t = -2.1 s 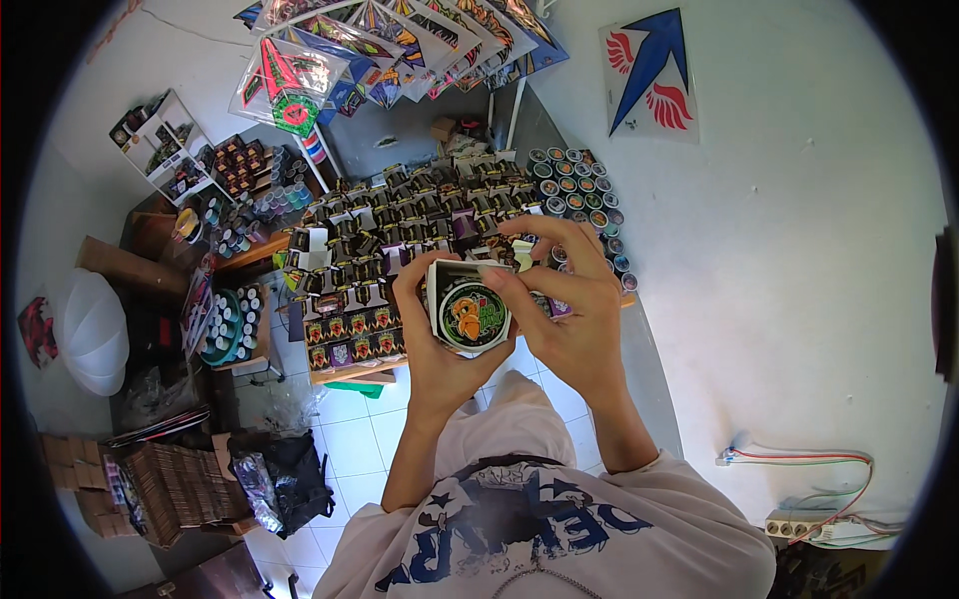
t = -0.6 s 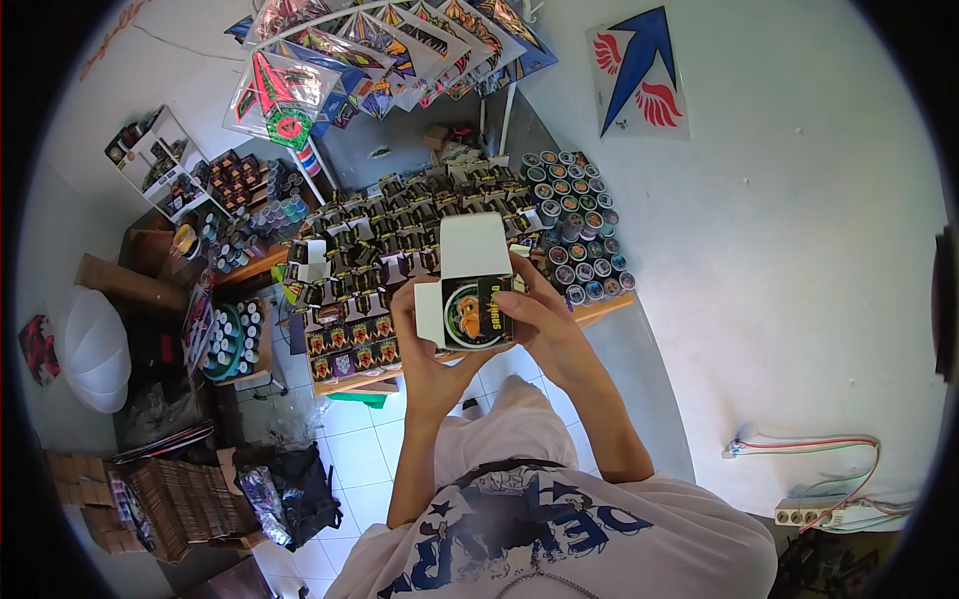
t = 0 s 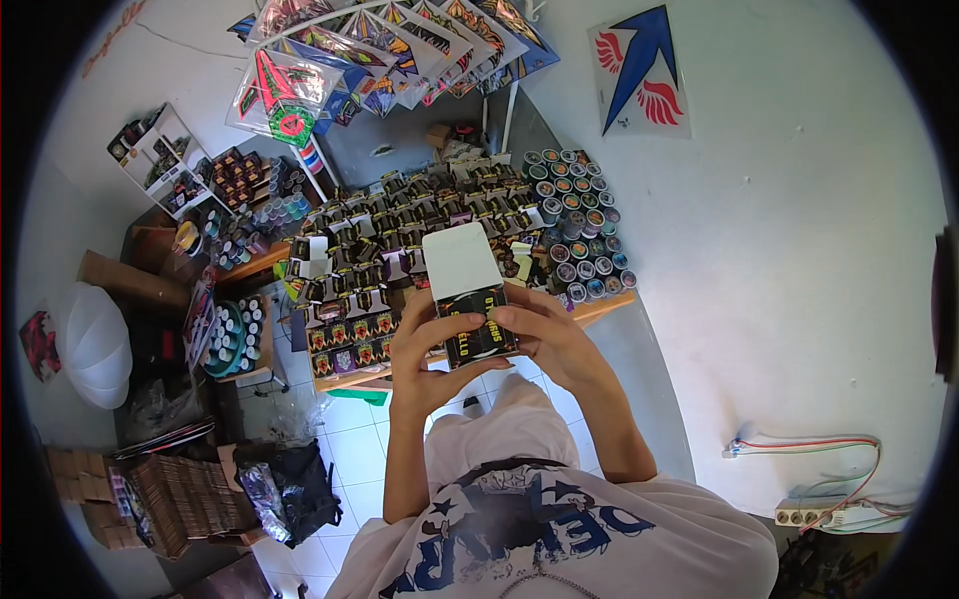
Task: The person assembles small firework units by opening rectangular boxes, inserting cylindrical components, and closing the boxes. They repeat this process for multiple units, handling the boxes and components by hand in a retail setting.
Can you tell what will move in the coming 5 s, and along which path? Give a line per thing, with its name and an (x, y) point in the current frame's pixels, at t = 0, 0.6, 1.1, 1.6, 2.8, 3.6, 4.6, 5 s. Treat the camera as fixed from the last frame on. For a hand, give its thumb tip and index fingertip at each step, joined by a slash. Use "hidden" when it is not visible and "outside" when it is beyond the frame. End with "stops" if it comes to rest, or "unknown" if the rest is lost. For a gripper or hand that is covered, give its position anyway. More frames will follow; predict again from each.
black carton with red and yellow shield logo: (475, 322) (476, 314) (480, 309) (456, 308) (485, 322) (493, 321) (473, 327) (468, 338)
left hand: (508, 368)/(475, 315) (507, 365)/(470, 306) (510, 363)/(478, 301) (496, 351)/(462, 296) (511, 375)/(483, 318) (520, 371)/(494, 315) (502, 361)/(472, 303) (498, 345)/(461, 283)
right hand: (496, 311)/(475, 282) (498, 302)/(474, 282) (502, 294)/(476, 279) (490, 274)/(473, 260) (471, 234)/(440, 244) (458, 247)/(452, 233) (505, 244)/(471, 210) (500, 304)/(473, 284)

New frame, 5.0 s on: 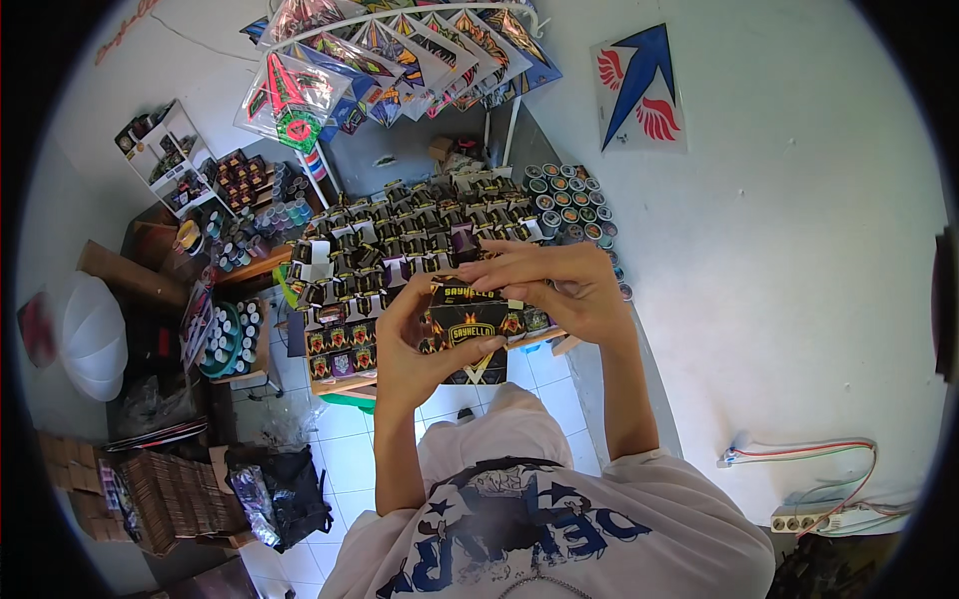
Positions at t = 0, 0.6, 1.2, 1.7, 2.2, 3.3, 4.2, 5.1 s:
black carton with red and yellow shield logo: (470, 332) (482, 342) (461, 334) (454, 326) (453, 328) (456, 338) (451, 342) (434, 292)
left hand: (499, 341)/(465, 281) (498, 354)/(439, 280) (481, 340)/(411, 266) (476, 334)/(414, 260) (475, 338)/(419, 260) (481, 354)/(424, 255) (476, 360)/(423, 257) (474, 336)/(408, 245)
right hand: (502, 300)/(478, 279) (523, 314)/(491, 293) (507, 321)/(475, 304) (492, 295)/(462, 291) (473, 303)/(445, 303) (495, 313)/(456, 297) (486, 317)/(452, 304) (467, 314)/(446, 247)

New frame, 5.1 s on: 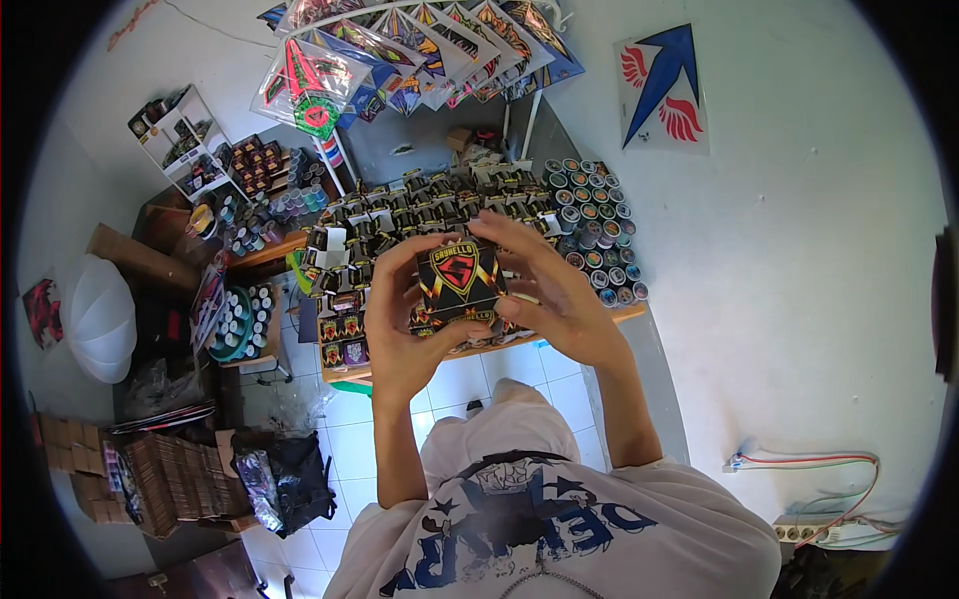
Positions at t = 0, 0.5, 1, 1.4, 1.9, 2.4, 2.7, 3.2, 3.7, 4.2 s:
black carton with red and yellow shield logo: (458, 285) (488, 217) (471, 201) (377, 212) (344, 248) (376, 261) (383, 263) (398, 257) (405, 265) (394, 263)
left hand: (497, 331)/(434, 236) (466, 272)/(414, 198) (461, 267)/(424, 208) (411, 273)/(375, 225) (380, 298)/(365, 271) (398, 322)/(385, 293) (400, 321)/(398, 297) (413, 315)/(411, 292) (425, 316)/(420, 301) (409, 317)/(408, 304)
right hand: (492, 308)/(473, 240) (505, 296)/(493, 204) (494, 267)/(471, 211) (441, 270)/(420, 219) (398, 316)/(376, 268) (410, 313)/(396, 281) (416, 312)/(403, 285) (427, 307)/(416, 281) (433, 309)/(424, 291) (411, 296)/(406, 281)

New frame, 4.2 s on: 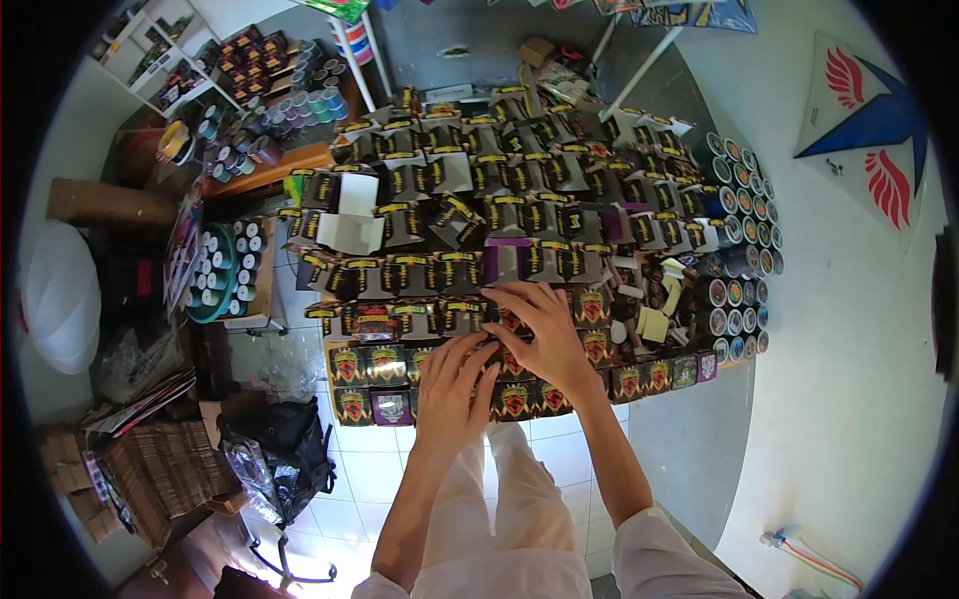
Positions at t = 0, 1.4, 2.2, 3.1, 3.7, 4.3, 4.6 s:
black carton with white interior: (462, 316) outside hidden outside outside outside outside
left hand: (494, 370)/(493, 344) outside unknown
right hand: (495, 325)/(490, 297) outside outside outside outside outside outside

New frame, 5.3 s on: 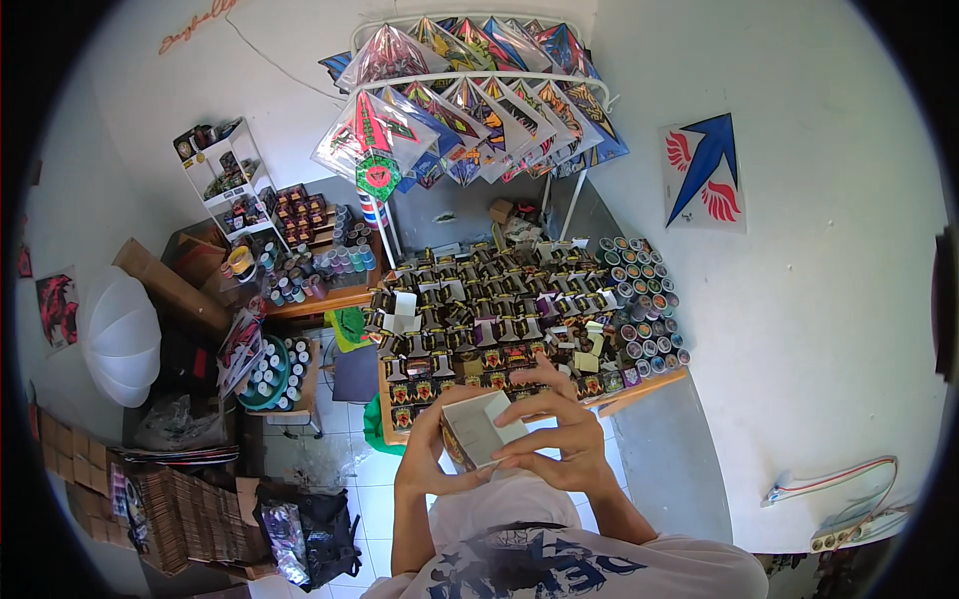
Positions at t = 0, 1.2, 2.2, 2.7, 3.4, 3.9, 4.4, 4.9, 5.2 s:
black carton with white interior: (482, 430) (499, 460) (489, 454) (503, 469) (514, 469) (515, 407) (604, 385) (609, 367) (591, 373)
left hand: (490, 468)/(478, 394) (501, 493)/(500, 424) (489, 488)/(488, 416) (503, 506)/(514, 433) (513, 500)/(520, 433) (530, 437)/(502, 373) (631, 417)/(591, 349) (634, 380)/(601, 345) (612, 381)/(581, 353)
right hand: (501, 460)/(499, 451) (496, 438)/(487, 432) (522, 441)/(540, 446) (528, 437)/(555, 445) (518, 449)/(514, 437) (547, 406)/(536, 369) (623, 364)/(606, 351) (633, 353)/(618, 326) (622, 346)/(610, 326)

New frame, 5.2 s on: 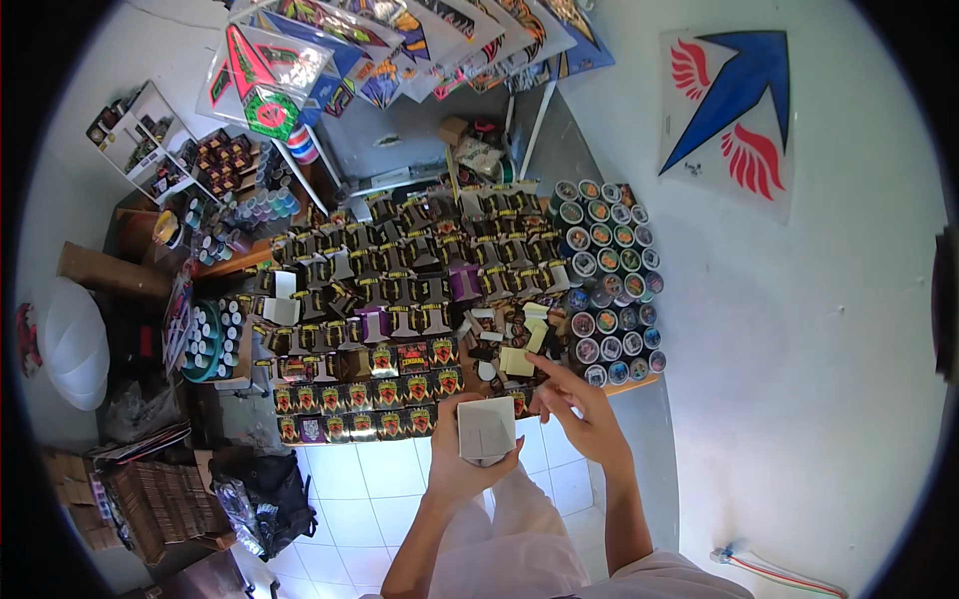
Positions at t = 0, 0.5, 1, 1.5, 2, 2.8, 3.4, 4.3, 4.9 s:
black carton with white interior: (485, 430) (480, 404) (483, 396) (482, 389) (477, 382) (474, 389) (478, 382) (491, 399) (486, 398)
dark printed sticker with yellow backing: (515, 361) (515, 361) (511, 355) (512, 341) (500, 333) (473, 383) (476, 374) (479, 386) (482, 395)
small black packet: hidden hidden hidden hidden hidden (509, 366) (490, 349) (488, 373) (486, 389)
left hand: (519, 442)/(474, 398) (511, 417)/(472, 378) (512, 408)/(475, 374) (509, 402)/(472, 367) (504, 396)/(468, 362) (500, 404)/(470, 373) (504, 396)/(472, 362) (517, 421)/(490, 373) (509, 415)/(482, 376)
right hand: (541, 394)/(528, 357) (530, 362)/(525, 345) (514, 365)/(515, 344) (522, 337)/(525, 330) (508, 338)/(509, 323) (515, 358)/(517, 351) (496, 357)/(499, 346) (502, 386)/(475, 336) (525, 367)/(528, 339)

